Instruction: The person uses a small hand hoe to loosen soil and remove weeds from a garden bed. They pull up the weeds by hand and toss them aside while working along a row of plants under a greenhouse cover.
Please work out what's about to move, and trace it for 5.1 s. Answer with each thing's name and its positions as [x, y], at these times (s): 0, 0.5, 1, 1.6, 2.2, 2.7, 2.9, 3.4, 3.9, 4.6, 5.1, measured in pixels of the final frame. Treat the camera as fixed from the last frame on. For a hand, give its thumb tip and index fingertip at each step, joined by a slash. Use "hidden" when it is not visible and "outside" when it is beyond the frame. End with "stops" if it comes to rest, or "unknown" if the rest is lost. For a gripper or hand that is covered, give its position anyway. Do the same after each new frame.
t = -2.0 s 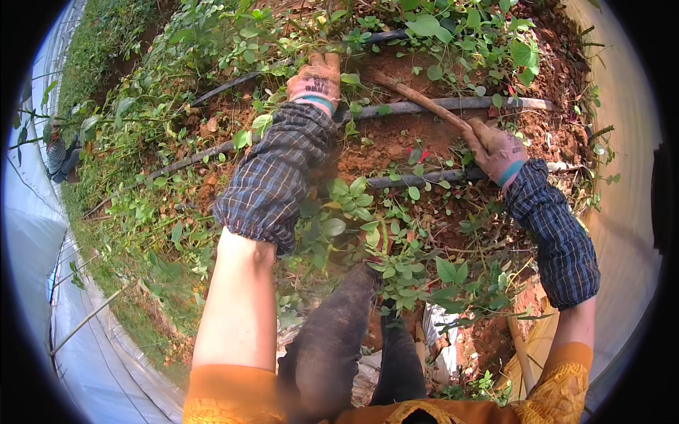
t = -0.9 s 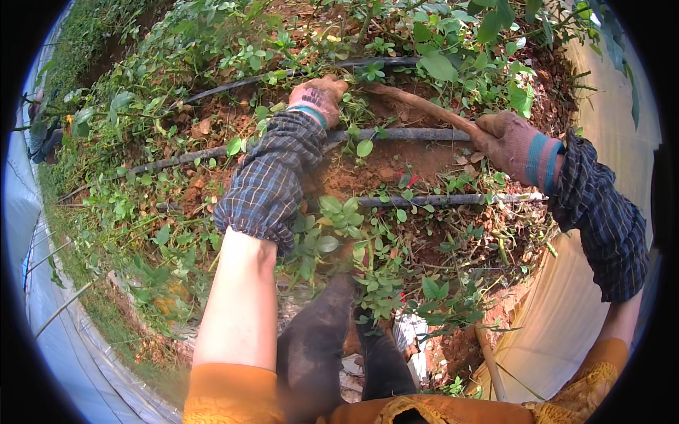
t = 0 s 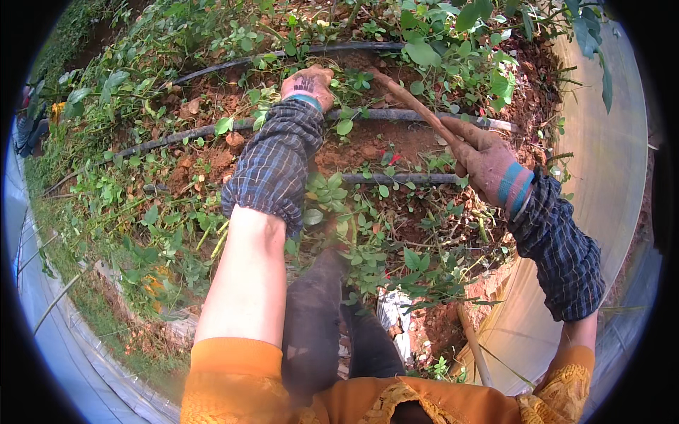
small hand hoe with wooden handle: [414, 104] [407, 112] [390, 114] [418, 125] [377, 119] [378, 150] [378, 150] [378, 150] [471, 161] [487, 125] [518, 190]
bunch of leafy green weeds: [337, 90] [338, 88] [339, 94] [340, 88] [339, 87] [331, 85] [336, 106] [356, 155] [358, 113] [401, 55] [350, 86]
left hand: [322, 91]/[326, 77] [323, 96]/[326, 76] [322, 89]/[325, 80] [321, 87]/[326, 74] [323, 89]/[328, 74] [323, 100]/[323, 73] [331, 116]/[331, 95] [341, 174]/[344, 151] [333, 114]/[346, 100] [385, 58]/[391, 52] [350, 112]/[349, 95]
right hand: [456, 144]/[445, 122] [412, 153]/[410, 137] [398, 157]/[396, 141] [427, 149]/[425, 132] [386, 162]/[386, 144] [333, 40]/[338, 38] [360, 82]/[358, 78] [400, 174]/[404, 146] [486, 183]/[480, 175] [488, 146]/[487, 138] [526, 230]/[526, 219]

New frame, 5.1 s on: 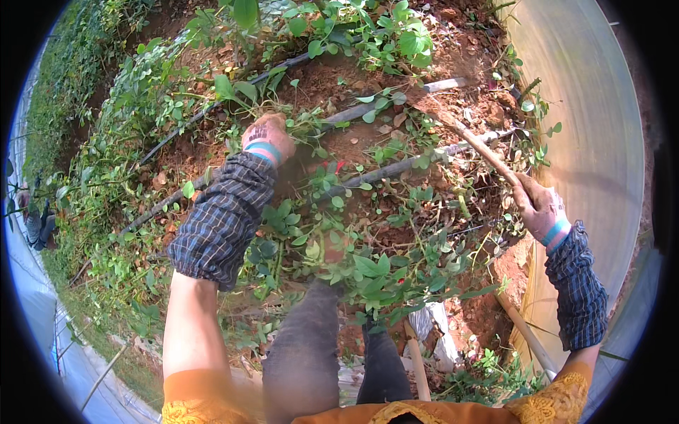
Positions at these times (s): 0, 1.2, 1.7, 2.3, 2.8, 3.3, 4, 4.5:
small hand hoe with wooden handle: [477, 144] hidden [441, 102] [441, 102] [441, 102] [418, 89] [385, 68] [310, 85]
bunch of leafy green weeds: [278, 114] [273, 108] [296, 113] [277, 113] [270, 124] [163, 155] [234, 149] [231, 154]
left hand: [285, 139]/[282, 123] [292, 130]/[292, 123] [299, 126]/[300, 118] [295, 135]/[295, 126] [272, 152]/[270, 132] [147, 150]/[153, 149] [242, 176]/[244, 164] [246, 180]/[247, 163]
right hand: [516, 186]/[514, 174] [359, 33]/[397, 17] [325, 123]/[317, 107] [325, 44]/[329, 36] [306, 132]/[303, 118] [429, 115]/[434, 94] [414, 80]/[414, 68] [340, 90]/[346, 83]

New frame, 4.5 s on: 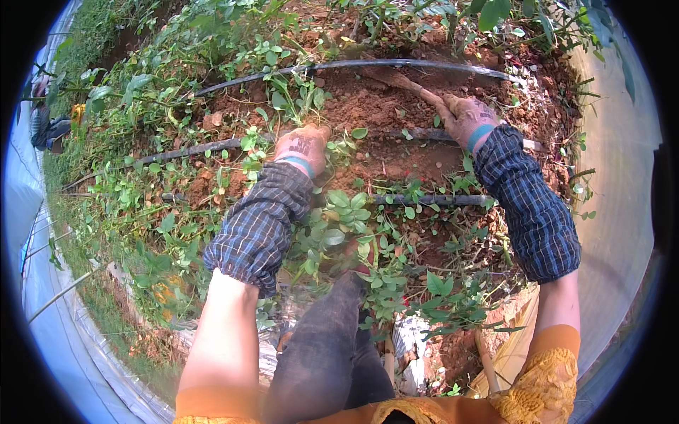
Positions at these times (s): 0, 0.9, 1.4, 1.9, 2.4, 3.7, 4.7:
small hand hoe with wooden handle: [419, 91] [466, 121] [482, 127] [504, 168] [562, 173] [573, 190] [567, 150]
bunch of leafy green weeds: [308, 122] [347, 124] [352, 119] [349, 117] [338, 118] [338, 124] [491, 129]
left hand: [315, 155]/[320, 138] [353, 150]/[355, 130] [358, 149]/[359, 132] [354, 147]/[355, 129] [352, 148]/[350, 132] [348, 150]/[346, 134] [492, 137]/[497, 122]
right hand: [445, 110]/[448, 104] [488, 146]/[488, 135] [498, 149]/[499, 146] [517, 194]/[519, 196] [559, 206]/[554, 209] [573, 189]/[565, 191] [567, 158]/[555, 158]

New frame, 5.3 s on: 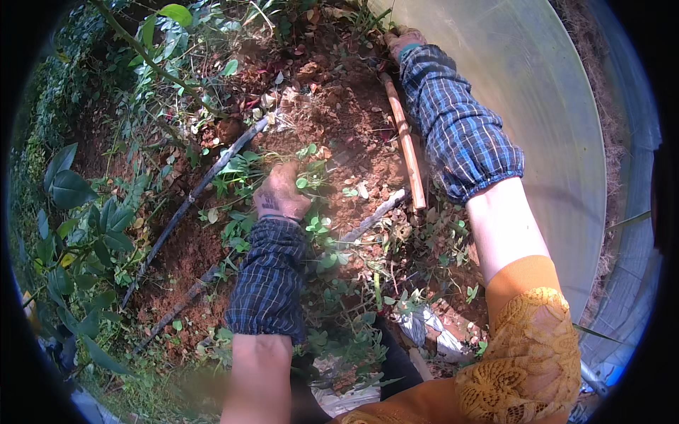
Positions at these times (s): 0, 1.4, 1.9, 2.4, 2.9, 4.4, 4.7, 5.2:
small hand hoe with wooden handle: [401, 127] [401, 127] [401, 127] [401, 127] [401, 127] [331, 196] [385, 222] [398, 182]
bunch of leafy green weeds: [297, 178] [298, 178] [298, 176] [301, 177] [304, 175] [403, 377] [413, 381] [420, 386]
uprooted weed with long leaves: [377, 21] [396, 63] [420, 31] [399, 67] [393, 60] hidden hidden hidden
left hand: [297, 188]/[294, 167] [302, 186]/[296, 164] [297, 189]/[292, 162] [296, 186]/[293, 163] [300, 187]/[296, 160] [403, 395]/[388, 374] [410, 398]/[399, 375] [426, 405]/[419, 381]
right hand: [382, 50]/[388, 34] [405, 87]/[413, 66] [413, 33]/[409, 33] [411, 91]/[413, 86] [374, 101]/[383, 100] [370, 237]/[375, 219] [466, 244]/[462, 227] [466, 180]/[481, 169]

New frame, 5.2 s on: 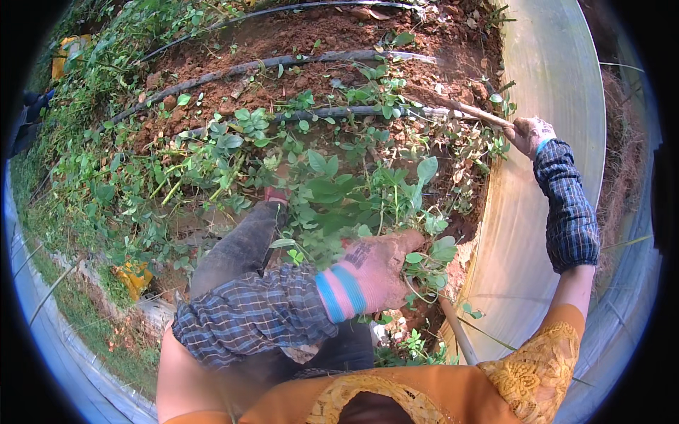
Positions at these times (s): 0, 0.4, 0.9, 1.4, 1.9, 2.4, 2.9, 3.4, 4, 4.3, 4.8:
small hand hoe with wooden handle: [462, 107] [461, 109] [415, 100] [407, 98] [400, 96] [400, 96] [400, 96] [400, 96] [400, 96] [366, 102] [481, 121]
bunch of leafy green weeds: [426, 252] [430, 244] [428, 222] [416, 215] [396, 219] [390, 204] [388, 216] [364, 167] [354, 136] [396, 180] [418, 199]
left hand: [421, 285]/[426, 247] [429, 273]/[439, 246] [420, 268]/[418, 240] [391, 256]/[406, 225] [379, 257]/[394, 240] [372, 248]/[386, 219] [374, 261]/[384, 231] [353, 203]/[345, 170] [347, 167]/[332, 122] [386, 203]/[369, 166] [405, 222]/[398, 186]
right hand: [509, 131]/[520, 135] [496, 123]/[505, 124] [429, 100]/[442, 100] [363, 97]/[348, 63] [323, 54]/[316, 45] [331, 25]/[323, 19] [291, 90]/[281, 78] [320, 62]/[315, 57] [385, 107]/[361, 99] [373, 96]/[381, 91] [512, 140]/[515, 138]

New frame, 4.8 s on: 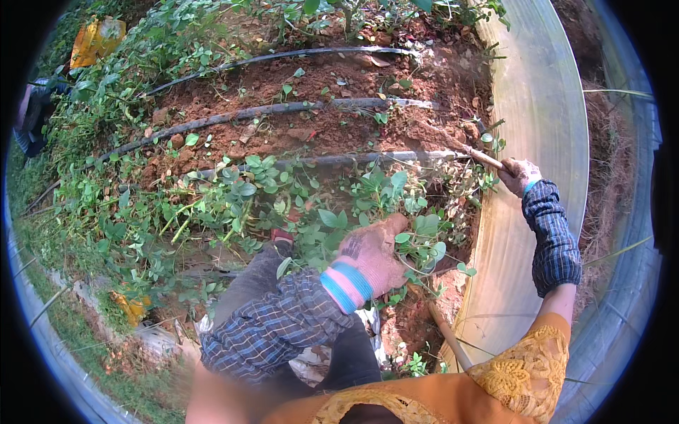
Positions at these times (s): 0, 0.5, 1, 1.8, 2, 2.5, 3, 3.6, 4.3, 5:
small hand hoe with wooden handle: [472, 153] [423, 122] [343, 113] [361, 91] [370, 84] [435, 149] [461, 204] [438, 201] [456, 157] [456, 157]
bunch of leafy green weeds: [419, 242] [430, 254] [423, 234] [410, 236] [420, 246] [424, 293] [429, 312] [425, 316] [430, 326] [437, 300]
left hand: [409, 263]/[402, 231] [418, 292]/[417, 254] [403, 270]/[406, 244] [388, 276]/[393, 243] [400, 279]/[404, 245] [396, 315]/[410, 291] [406, 332]/[417, 315] [407, 335]/[417, 313] [413, 343]/[419, 327] [409, 319]/[417, 302]
right hand: [502, 174]/[504, 171] [453, 138]/[458, 135] [377, 113]/[380, 104] [370, 102]/[377, 98] [380, 93]/[390, 88] [470, 195]/[472, 195] [495, 233]/[495, 229] [458, 222]/[458, 212] [391, 166]/[408, 165] [391, 145]/[394, 144]

